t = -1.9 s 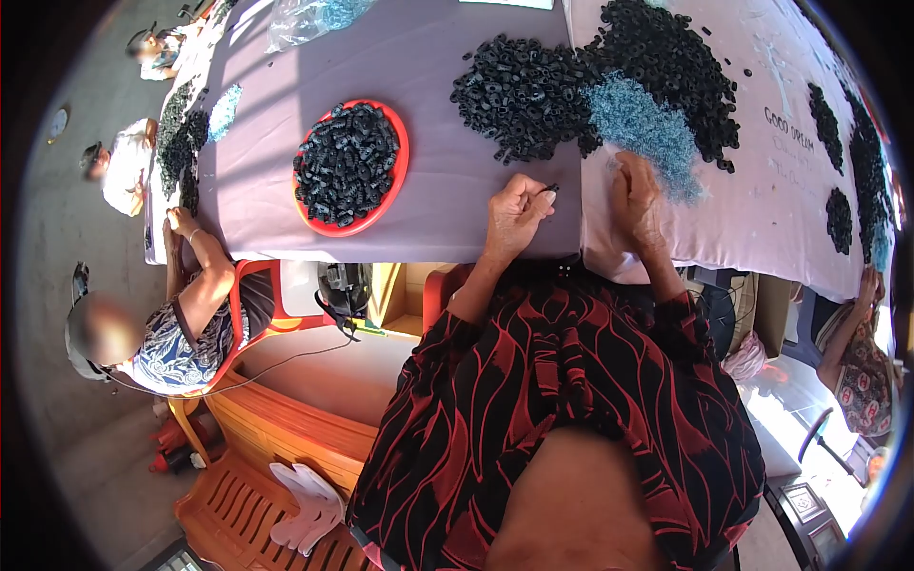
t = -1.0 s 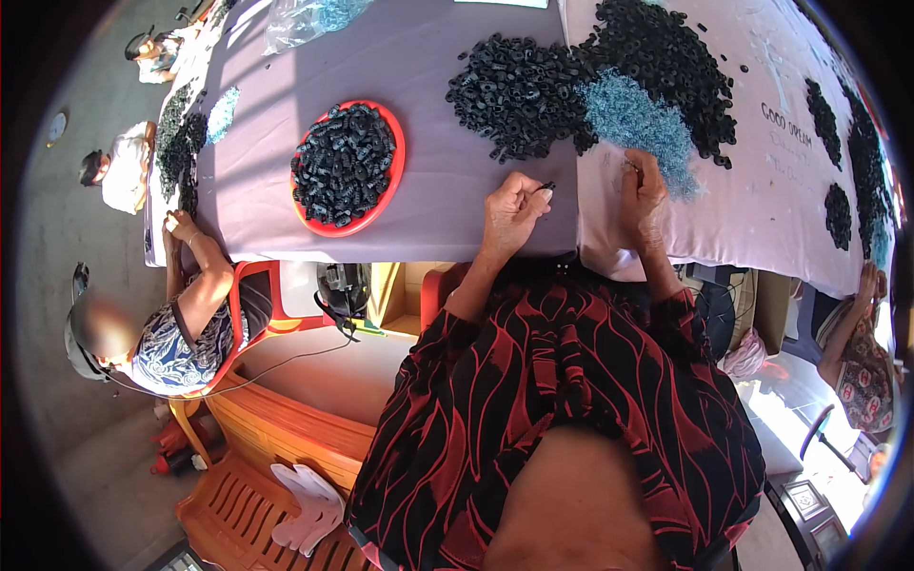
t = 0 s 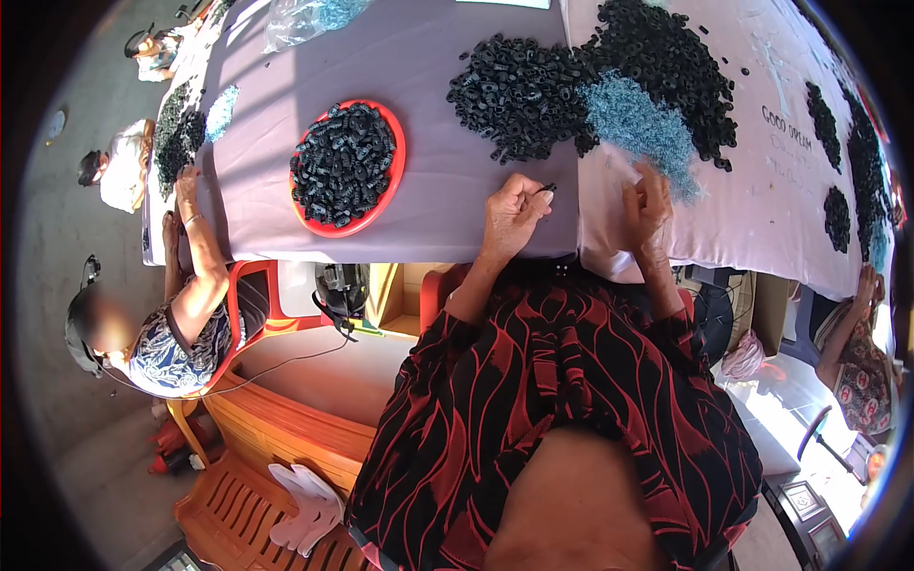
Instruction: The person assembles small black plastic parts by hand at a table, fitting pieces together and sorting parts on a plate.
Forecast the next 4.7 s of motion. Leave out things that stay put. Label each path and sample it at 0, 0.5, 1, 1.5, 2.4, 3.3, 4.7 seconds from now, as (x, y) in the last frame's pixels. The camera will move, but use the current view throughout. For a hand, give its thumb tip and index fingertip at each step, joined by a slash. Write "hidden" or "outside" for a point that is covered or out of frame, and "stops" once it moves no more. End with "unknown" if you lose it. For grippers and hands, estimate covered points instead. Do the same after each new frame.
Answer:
small black plastic clip: (550, 187) (579, 176) hidden hidden hidden hidden hidden
left hand: (560, 202)/(553, 204) (588, 191)/(583, 190) (355, 184)/(349, 187) (334, 176)/(329, 171) (540, 178)/(541, 168) (481, 152)/(476, 141) (548, 218)/(551, 208)
right hand: (643, 198)/(646, 184) (662, 192)/(661, 188) (633, 205)/(627, 188) (629, 209)/(625, 193) (624, 212)/(622, 199) (623, 212)/(621, 200) (563, 209)/(564, 202)

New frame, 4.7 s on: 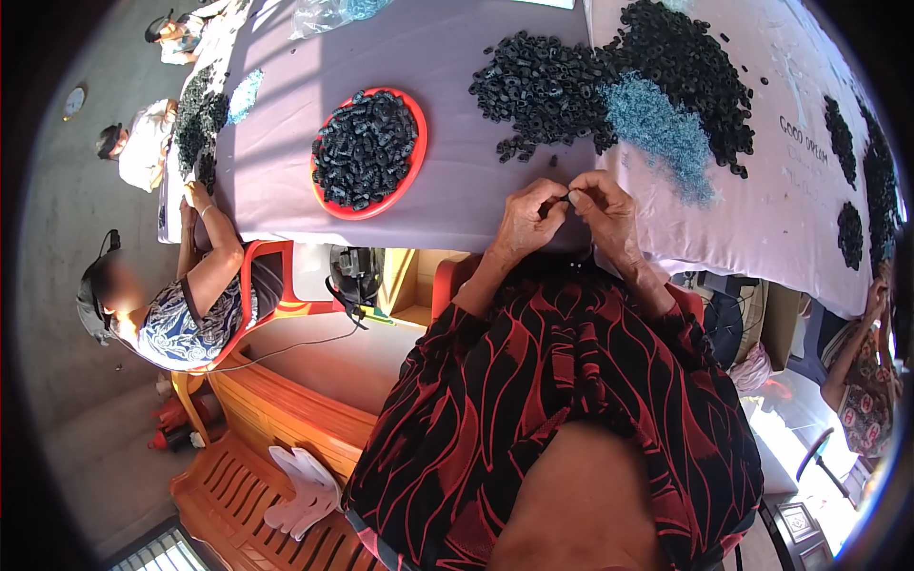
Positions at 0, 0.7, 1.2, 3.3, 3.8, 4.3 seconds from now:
small black plastic ring piece: hidden hidden hidden (589, 161) (593, 163) (574, 188)
right hand: (587, 203)/(588, 196) (590, 211)/(588, 202) (597, 206)/(587, 195) (607, 171)/(599, 162) (612, 173)/(606, 164) (595, 194)/(590, 188)

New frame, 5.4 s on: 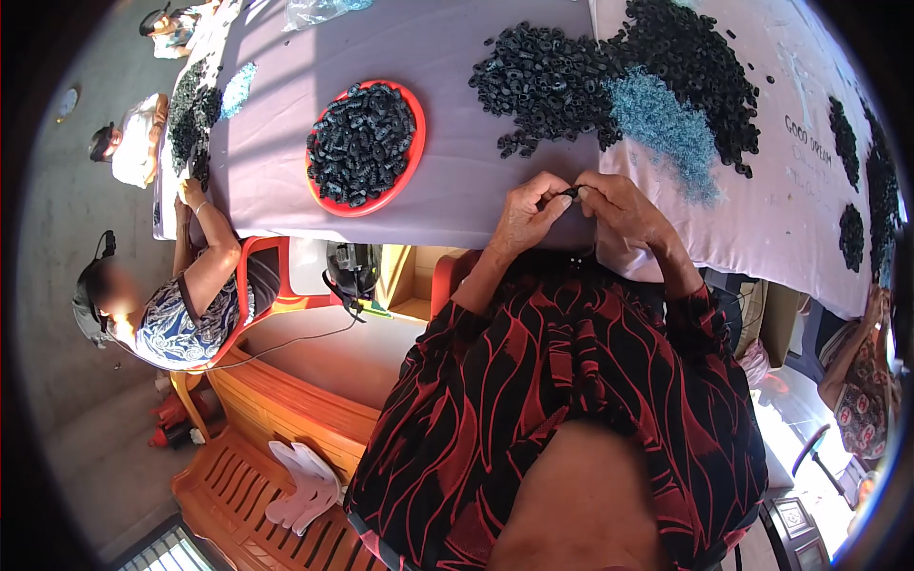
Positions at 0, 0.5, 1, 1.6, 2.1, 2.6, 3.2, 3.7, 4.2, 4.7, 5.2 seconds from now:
left hand: (577, 209)/(575, 204) (579, 213)/(574, 208) (580, 216)/(575, 212) (574, 208)/(568, 203) (573, 204)/(567, 201) (576, 200)/(571, 201) (576, 202)/(574, 201) (576, 205)/(570, 202) (575, 197)/(570, 198) (573, 193)/(570, 195) (574, 190)/(572, 192)
right hand: (599, 202)/(595, 204) (597, 209)/(602, 208) (598, 212)/(601, 206) (594, 205)/(592, 195) (585, 209)/(587, 196) (573, 212)/(588, 192) (596, 208)/(596, 201) (594, 208)/(592, 197) (583, 209)/(583, 189) (579, 204)/(585, 192) (575, 201)/(586, 191)

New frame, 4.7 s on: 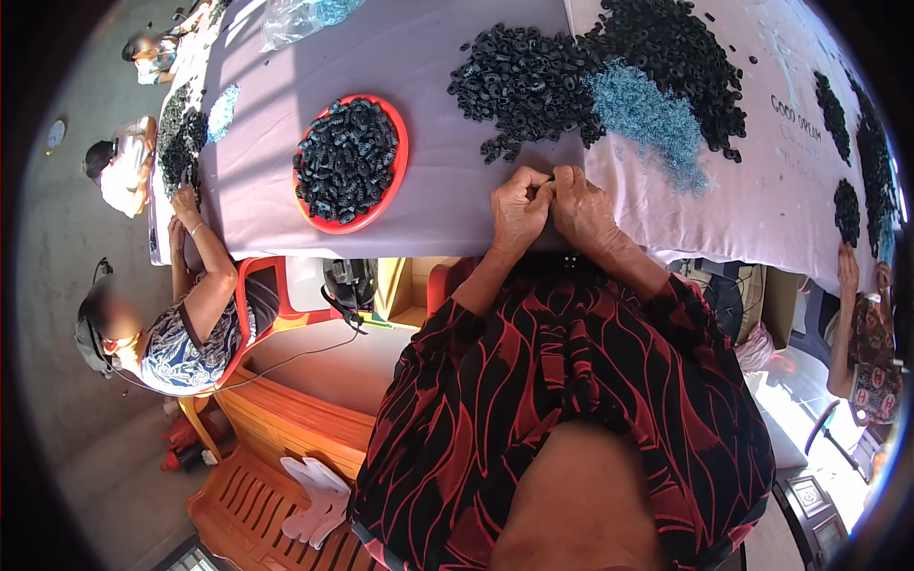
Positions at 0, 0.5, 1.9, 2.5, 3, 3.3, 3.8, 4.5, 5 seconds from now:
left hand: (561, 191)/(558, 194) (561, 188)/(560, 190) (560, 187)/(556, 201) (553, 190)/(552, 201) (564, 189)/(560, 195) (565, 186)/(562, 188) (426, 172)/(420, 173) (316, 182)/(310, 189) (416, 166)/(413, 166)
right hand: (567, 202)/(573, 189) (563, 199)/(574, 189) (553, 201)/(573, 196) (627, 175)/(630, 166) (636, 167)/(638, 163) stops

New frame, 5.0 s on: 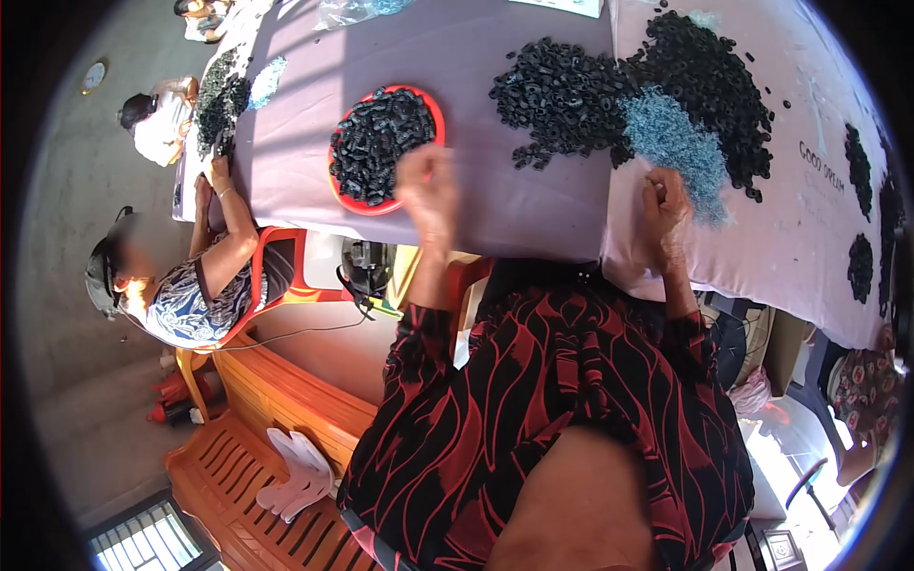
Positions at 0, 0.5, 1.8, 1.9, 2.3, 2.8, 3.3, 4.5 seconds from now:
tiny light blue spring: hidden (625, 185) (628, 179) (618, 187) (620, 188) (613, 187) (607, 186) (604, 187)
left hand: (452, 164)/(450, 164) (631, 204)/(630, 193) (623, 198)/(615, 201) (624, 199)/(616, 199) (563, 185)/(562, 178) (542, 179)/(541, 157) (551, 183)/(546, 158) (562, 177)/(560, 169)
right hand: (664, 198)/(664, 188) (641, 200)/(644, 195) (649, 191)/(650, 181) (635, 199)/(633, 193) (635, 206)/(634, 203) (628, 206)/(629, 202) (623, 205)/(624, 198) (621, 208)/(620, 202)

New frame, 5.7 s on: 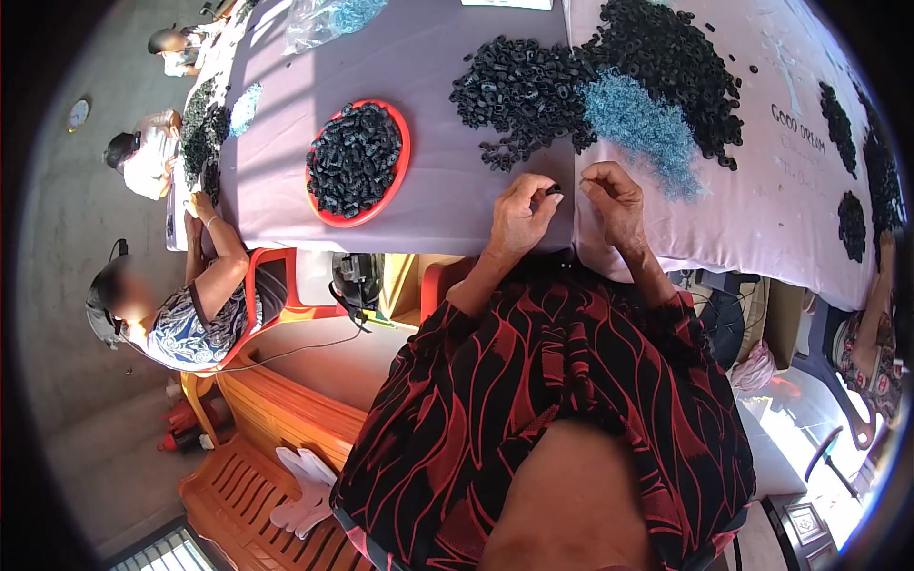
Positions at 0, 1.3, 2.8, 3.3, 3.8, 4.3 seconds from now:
tiny light blue spring: (581, 180) (562, 202) hidden hidden hidden hidden
small black plastic ring piece: hidden hidden (582, 170) (585, 174) (574, 185) (563, 196)
right hand: (595, 194)/(597, 186) (587, 215)/(580, 210) (605, 175)/(592, 169) (605, 180)/(595, 177) (593, 193)/(582, 187) (581, 206)/(571, 200)

